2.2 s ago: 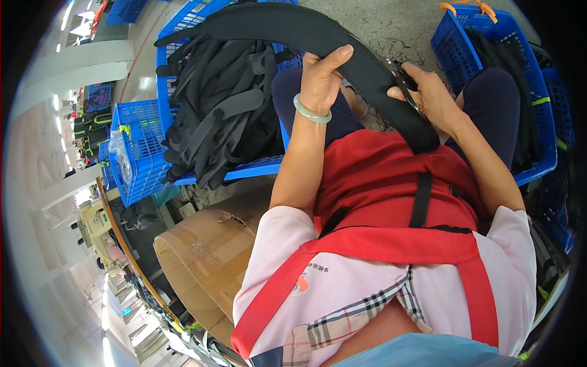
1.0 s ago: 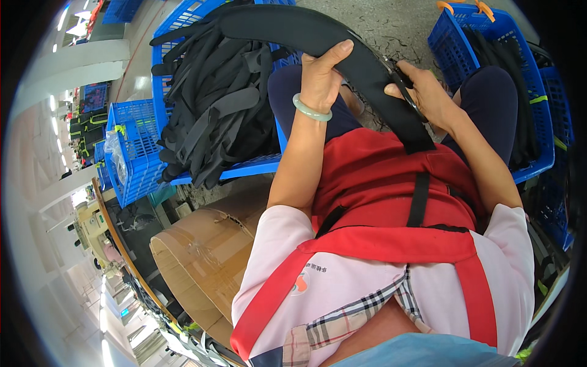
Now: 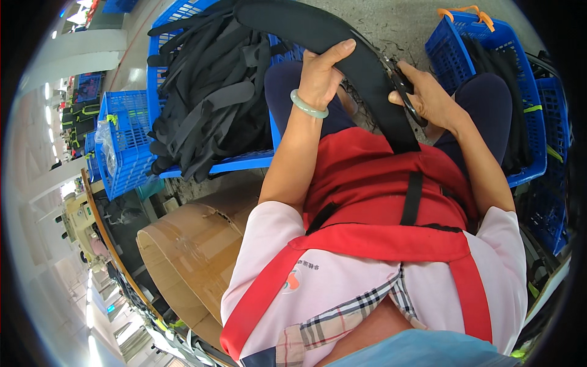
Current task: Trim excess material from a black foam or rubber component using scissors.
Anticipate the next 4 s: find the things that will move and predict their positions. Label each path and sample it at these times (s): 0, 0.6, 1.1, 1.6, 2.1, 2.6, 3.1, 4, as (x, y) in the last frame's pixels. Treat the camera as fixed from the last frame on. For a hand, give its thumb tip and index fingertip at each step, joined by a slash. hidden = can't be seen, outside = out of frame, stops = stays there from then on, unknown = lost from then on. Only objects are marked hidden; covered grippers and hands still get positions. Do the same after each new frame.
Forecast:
long black foam strap: (353, 55) (355, 59) (353, 42) (320, 11) (337, 28) (344, 42) (353, 54) (359, 62)
black-handled metal scissors: (393, 72) (398, 76) (401, 64) (396, 45) (392, 50) (389, 57) (389, 57) (391, 63)
left hand: (351, 45)/(347, 37) (349, 46)/(344, 37) (366, 53)/(362, 41) (341, 18)/(333, 9) (354, 38)/(347, 28) (340, 31)/(333, 24) (353, 43)/(344, 32) (353, 46)/(348, 36)
right hand: (386, 99)/(400, 85) (390, 98)/(400, 87) (395, 89)/(407, 78) (386, 73)/(407, 59) (383, 80)/(400, 68) (381, 84)/(398, 71) (381, 89)/(397, 65) (381, 94)/(397, 70)

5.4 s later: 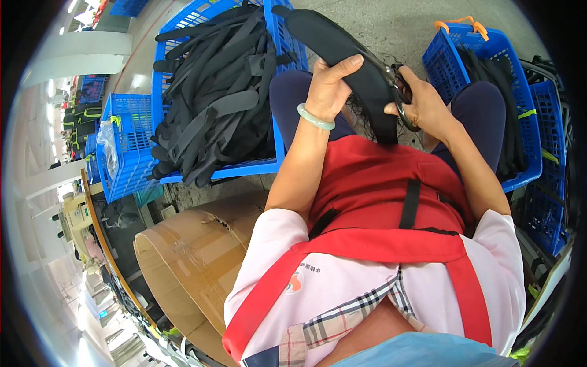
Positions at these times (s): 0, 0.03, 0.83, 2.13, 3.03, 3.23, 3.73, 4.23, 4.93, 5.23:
long black foam strap: (362, 75) (362, 76) (371, 67) (377, 88) (387, 101) (390, 105) (395, 112) (400, 123) (401, 128) (388, 104)
black-handled metal scissors: (393, 77) (392, 78) (395, 70) (422, 75) (437, 79) (442, 81) (447, 80) (450, 80) (450, 74) (438, 58)
left hand: (359, 60)/(351, 50) (359, 60)/(352, 50) (379, 69)/(376, 58) (371, 53)/(373, 51) (390, 70)/(394, 67) (395, 75)/(399, 70) (404, 85)/(408, 77) (416, 98)/(421, 91) (421, 107)/(426, 100) (391, 76)/(397, 71)
right hand: (385, 108)/(397, 81) (384, 107)/(397, 82) (385, 93)/(395, 87) (419, 111)/(435, 82) (439, 108)/(448, 84) (444, 109)/(454, 85) (450, 110)/(457, 77) (461, 108)/(466, 77) (465, 97)/(461, 61) (441, 94)/(447, 66)

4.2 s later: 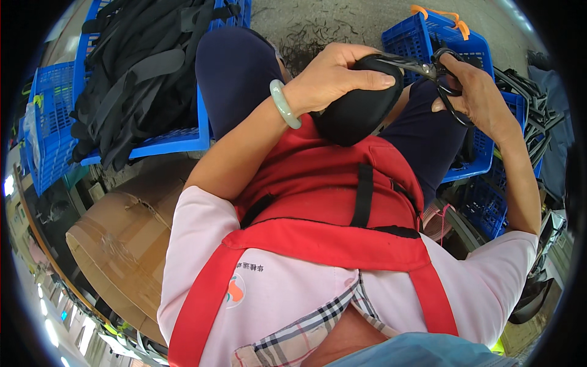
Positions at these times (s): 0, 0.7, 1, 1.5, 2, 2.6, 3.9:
long black foam strap: (360, 106) (359, 111) (349, 81) (341, 65) (371, 79) outside outside
black-handled metal scissors: (429, 71) (431, 65) (423, 44) (374, 74) (386, 24) (435, 44) (372, 65)
left hand: (388, 82)/(393, 74) (392, 94)/(397, 86) (362, 49)/(369, 45) (329, 19)/(333, 18) (371, 32)/(364, 8) outside (321, 29)/(319, 12)
right hand: (435, 104)/(449, 73) (442, 94)/(449, 56) (415, 83)/(429, 54) (355, 95)/(378, 81) (379, 42)/(389, 32) (396, 45)/(400, 48) (358, 101)/(370, 80)

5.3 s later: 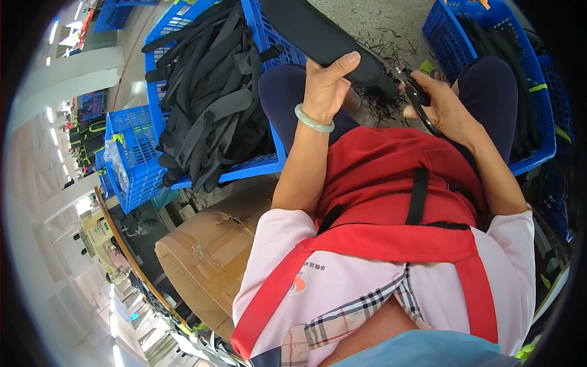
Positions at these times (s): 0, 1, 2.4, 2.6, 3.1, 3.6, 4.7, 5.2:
long black foam strap: (298, 20) (296, 19) (297, 20) (293, 18) (301, 19) (293, 20) (346, 69) (357, 73)
black-handled metal scissors: (406, 81) (401, 77) (398, 75) (395, 78) (395, 75) (404, 80) (416, 78) (397, 75)
left hand: (358, 58)/(349, 47) (365, 68)/(358, 54) (349, 57)/(341, 47) (352, 59)/(343, 47) (355, 58)/(345, 47) (347, 58)/(342, 45) (341, 61)/(339, 48) (354, 63)/(348, 49)
right hand: (400, 113)/(412, 95) (394, 111)/(414, 90) (401, 114)/(409, 78) (393, 107)/(402, 79) (395, 103)/(400, 79) (404, 123)/(410, 91) (421, 104)/(419, 80) (396, 106)/(404, 79)

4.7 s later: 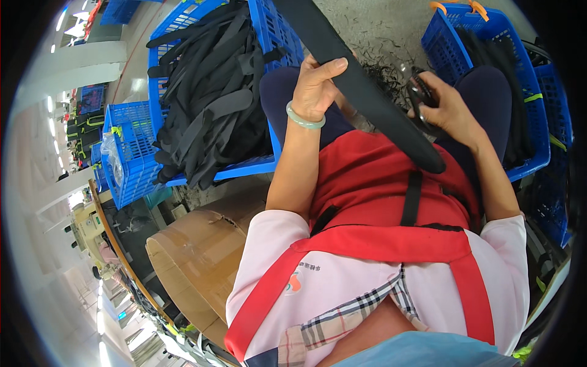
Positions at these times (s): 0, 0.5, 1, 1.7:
long black foam strap: (347, 72) (357, 76) (351, 63) (358, 66)
black-handled metal scissors: (413, 84) (395, 81) (397, 80) (400, 82)
left hand: (342, 64)/(342, 52) (355, 67)/(350, 53) (354, 68)/(351, 54) (363, 72)/(358, 59)
right hand: (417, 109)/(415, 86) (393, 110)/(401, 85) (400, 107)/(404, 85) (404, 106)/(405, 82)

